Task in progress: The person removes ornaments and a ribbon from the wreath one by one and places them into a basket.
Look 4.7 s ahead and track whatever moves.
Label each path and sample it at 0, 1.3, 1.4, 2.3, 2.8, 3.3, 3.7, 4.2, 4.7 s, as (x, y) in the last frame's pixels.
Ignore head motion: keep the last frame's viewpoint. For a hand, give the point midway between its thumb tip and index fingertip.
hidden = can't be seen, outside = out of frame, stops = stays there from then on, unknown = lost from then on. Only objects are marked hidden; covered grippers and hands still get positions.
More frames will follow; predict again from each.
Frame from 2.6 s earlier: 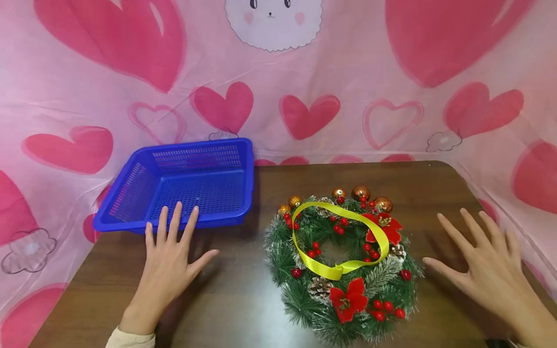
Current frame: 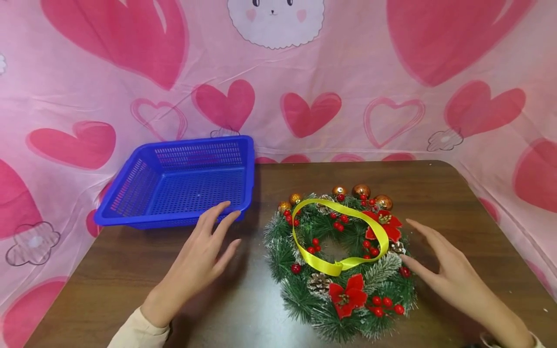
green Christmas wreath: (342, 262) (341, 263) (341, 263) (346, 267) (349, 271) stops
glittery gold ball ornament: (285, 208) (284, 208) (283, 208) (284, 216) (287, 221) (287, 221) (285, 218) (285, 212) (290, 213)
glittery gold ball ornament: (296, 198) (292, 199) (292, 200) (290, 205) (288, 210) stops
left hand: (238, 227) (266, 216) (268, 214) (279, 208) (280, 213) (282, 220) (282, 219) (283, 212) (288, 213)
right hand: (406, 243) (400, 248) (400, 248) (408, 252) (413, 251) stops

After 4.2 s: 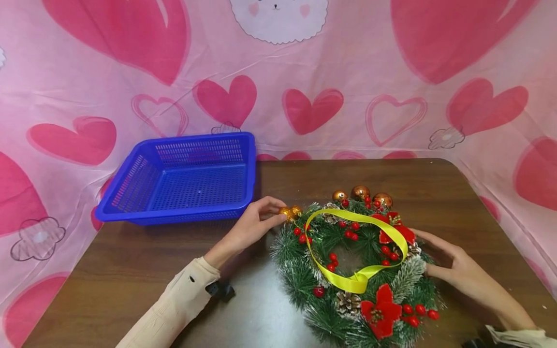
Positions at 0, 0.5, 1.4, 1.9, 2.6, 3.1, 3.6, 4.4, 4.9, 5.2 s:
glittery gold ball ornament: (286, 214) (292, 214) (299, 219) (302, 216) (296, 206) (285, 191) (265, 178) (230, 175) (217, 173) (212, 172)
left hand: (287, 214) (293, 216) (300, 220) (305, 218) (299, 208) (288, 191) (267, 178) (229, 172) (214, 172) (209, 170)

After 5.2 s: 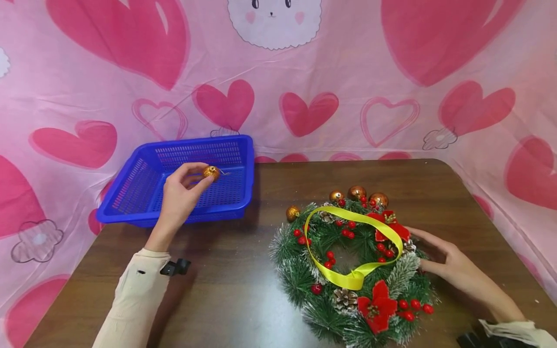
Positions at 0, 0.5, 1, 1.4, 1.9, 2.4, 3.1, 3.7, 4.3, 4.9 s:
glittery gold ball ornament: (211, 173) (206, 174) (176, 208) stops
left hand: (208, 172) (203, 173) (200, 172) (201, 172) (212, 173) (229, 180) (260, 192) (276, 201) (286, 207) (291, 210)

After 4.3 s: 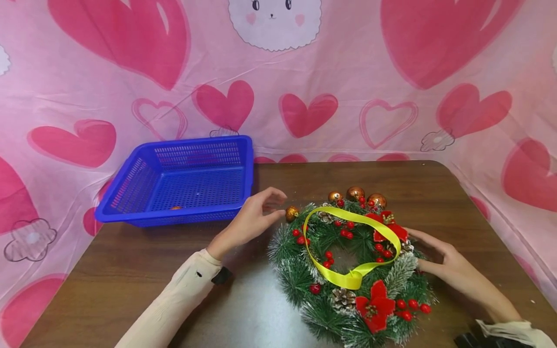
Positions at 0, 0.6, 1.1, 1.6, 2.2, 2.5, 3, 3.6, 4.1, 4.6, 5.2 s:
glittery gold ball ornament: (292, 214) (292, 213) (292, 213) (289, 215) (287, 210) (286, 206) (287, 202) (285, 198) (279, 191) (263, 176) (237, 171)
left hand: (285, 207) (290, 210) (293, 213) (289, 217) (289, 211) (289, 208) (289, 203) (288, 197) (283, 190) (264, 175) (237, 170)

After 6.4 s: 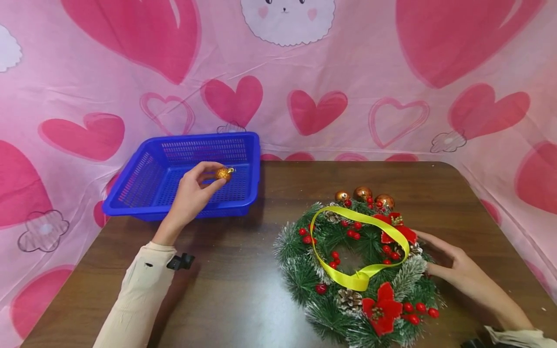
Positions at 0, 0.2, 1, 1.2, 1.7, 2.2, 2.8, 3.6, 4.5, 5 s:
glittery gold ball ornament: (224, 175) (225, 176) hidden hidden hidden hidden (194, 189) stops
smooth gold ball ornament: (342, 197) (342, 197) (342, 197) (342, 197) (342, 197) (342, 197) (342, 197) (342, 197) (330, 201) (319, 204)
left hand: (223, 174) (224, 175) (226, 178) (226, 178) (229, 178) (231, 178) (241, 179) (282, 187) (314, 201) (315, 201)
right hand: (420, 250) (420, 250) (420, 250) (420, 250) (420, 250) (419, 250) (419, 249) (418, 251) (412, 243) (403, 235)

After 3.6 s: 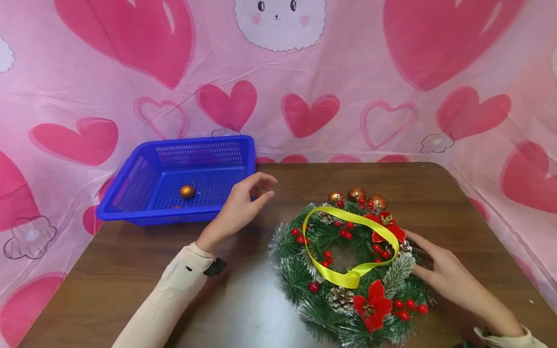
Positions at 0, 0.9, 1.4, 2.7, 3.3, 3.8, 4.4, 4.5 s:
smooth gold ball ornament: (335, 198) (323, 201) (312, 205) (309, 203) (305, 192) (303, 186) (290, 171) (286, 169)
left hand: (275, 188) (306, 202) (308, 202) (310, 202) (305, 189) (302, 183) (288, 168) (285, 165)
right hand: (409, 250) (403, 242) (394, 234) stops

